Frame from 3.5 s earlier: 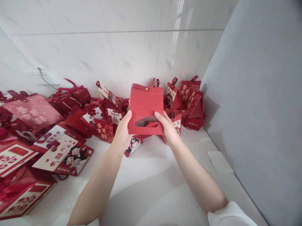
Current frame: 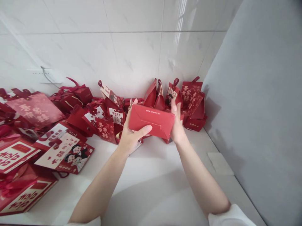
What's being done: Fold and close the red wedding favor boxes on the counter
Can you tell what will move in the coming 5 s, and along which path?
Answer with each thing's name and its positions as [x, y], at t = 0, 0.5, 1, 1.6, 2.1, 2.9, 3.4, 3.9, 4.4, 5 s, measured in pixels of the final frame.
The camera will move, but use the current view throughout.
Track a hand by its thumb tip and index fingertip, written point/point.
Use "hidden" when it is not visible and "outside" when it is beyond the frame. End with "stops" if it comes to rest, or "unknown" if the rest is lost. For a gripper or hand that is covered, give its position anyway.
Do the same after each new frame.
plain red favor box with window and maroon strap: [151, 122] [146, 120] [147, 120] [149, 125] [149, 126] [141, 119] [139, 142] [139, 145] [142, 137] [142, 135]
left hand: [150, 126]/[134, 103] [132, 112]/[132, 110] [132, 114]/[134, 108] [149, 139]/[141, 112] [149, 139]/[143, 114] [132, 119]/[132, 114] [135, 118]/[135, 121] [136, 121]/[135, 125] [136, 115]/[134, 119] [133, 113]/[131, 118]
right hand: [173, 107]/[167, 99] [149, 136]/[161, 97] [151, 133]/[152, 116] [156, 142]/[157, 105] [155, 140]/[156, 114] [146, 151]/[140, 141] [166, 122]/[160, 119] [166, 127]/[168, 130] [163, 118]/[169, 119] [158, 118]/[158, 109]

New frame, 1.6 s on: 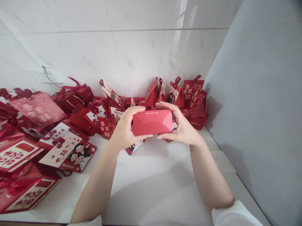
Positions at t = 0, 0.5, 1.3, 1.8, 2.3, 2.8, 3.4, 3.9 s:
plain red favor box with window and maroon strap: [151, 122] [152, 124] [144, 117] [142, 139] [142, 143] [145, 135] [144, 132] [154, 145]
left hand: [152, 136]/[144, 110] [152, 136]/[146, 112] [134, 117]/[135, 112] [138, 116]/[137, 119] [139, 119]/[138, 122] [139, 112]/[137, 117] [135, 111]/[134, 116] [144, 125]/[142, 128]
right hand: [159, 140]/[160, 103] [158, 138]/[159, 112] [149, 148]/[144, 139] [170, 119]/[164, 117] [169, 124]/[171, 128] [166, 116]/[172, 117] [161, 116]/[161, 107] [163, 124]/[163, 128]

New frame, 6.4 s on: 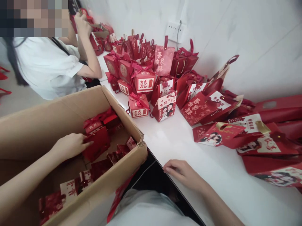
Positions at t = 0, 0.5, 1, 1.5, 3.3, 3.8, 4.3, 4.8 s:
plain red favor box with window and maroon strap: [97, 143] [98, 134] [113, 139] [127, 145] hidden hidden hidden hidden
red bride-and-groom favor box with gold strap: [218, 134] [218, 134] [218, 134] [218, 134] [218, 134] [218, 134] [218, 134] [234, 133]
left hand: [93, 141]/[87, 142] [96, 120]/[100, 127] unknown
right hand: [167, 167]/[164, 172] [169, 157]/[166, 161] [169, 155]/[166, 158] [171, 155]/[166, 159] [171, 156]/[167, 158] [203, 162]/[194, 159] unknown

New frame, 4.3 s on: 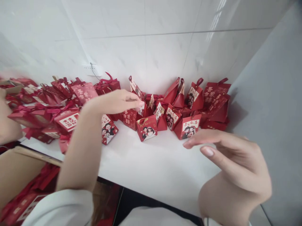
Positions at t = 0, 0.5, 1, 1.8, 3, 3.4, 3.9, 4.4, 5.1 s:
red bride-and-groom favor box with gold strap: [147, 128] [149, 129] [163, 117] [164, 104] [164, 101] [162, 106] [164, 119] [162, 126] [162, 124]
left hand: [143, 106]/[140, 108] [147, 115]/[146, 116] [151, 98]/[152, 98] [153, 98]/[158, 98] [154, 100]/[156, 104] [156, 102]/[158, 103] [158, 109]/[161, 113] [160, 116]/[163, 123] [160, 113]/[160, 120]
right hand: [199, 146]/[189, 147] [198, 127]/[194, 124] [171, 124]/[175, 108] [177, 104]/[168, 106] [176, 105]/[173, 104] [175, 104]/[174, 106] [177, 105]/[184, 105] [173, 107]/[173, 113] [171, 108]/[170, 114]

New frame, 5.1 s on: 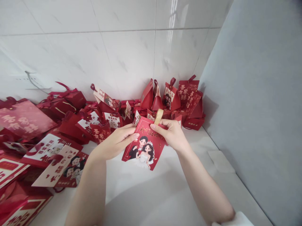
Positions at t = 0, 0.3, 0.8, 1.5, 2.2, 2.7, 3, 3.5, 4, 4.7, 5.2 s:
red bride-and-groom favor box with gold strap: [145, 144] [145, 147] [149, 146] [149, 149] [143, 120] [142, 121] [140, 118] [145, 114] [146, 114] [141, 115] [140, 116]
left hand: [139, 133]/[141, 141] [138, 136]/[141, 143] [140, 137]/[148, 141] [142, 140]/[144, 148] [129, 117]/[134, 114] [130, 117]/[135, 113] [127, 116]/[130, 118] [132, 118]/[136, 112] [131, 117]/[134, 120] [132, 118]/[136, 111] [136, 123]/[131, 106]
right hand: [151, 124]/[152, 130] [160, 116]/[164, 119] [162, 115]/[166, 118] [159, 118]/[163, 119] [159, 116]/[157, 110] [158, 117]/[154, 111] [154, 120]/[153, 114] [158, 115]/[155, 111] [158, 116]/[155, 113] [150, 126]/[147, 113] [150, 126]/[146, 115]

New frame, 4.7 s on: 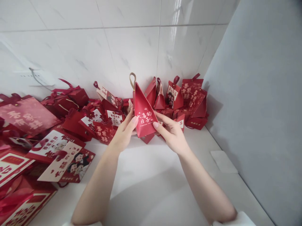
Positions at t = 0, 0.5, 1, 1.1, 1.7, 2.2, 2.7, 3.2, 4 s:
red bride-and-groom favor box with gold strap: [144, 113] [144, 114] [139, 114] [150, 113] [147, 123] [147, 124] [148, 128] [148, 121] [152, 122]
left hand: [136, 116]/[139, 109] [140, 120]/[134, 104] [126, 115]/[135, 107] [131, 115]/[139, 109] [142, 124]/[141, 121] [141, 124]/[143, 122] [144, 128]/[146, 123] [136, 119]/[139, 116] [134, 111]/[144, 113]
right hand: [154, 124]/[150, 111] [154, 124]/[150, 113] [160, 118]/[160, 104] [161, 117]/[159, 106] [162, 124]/[156, 118] [160, 123]/[154, 116] [161, 128]/[154, 120] [161, 121]/[156, 114] [158, 125]/[152, 117]

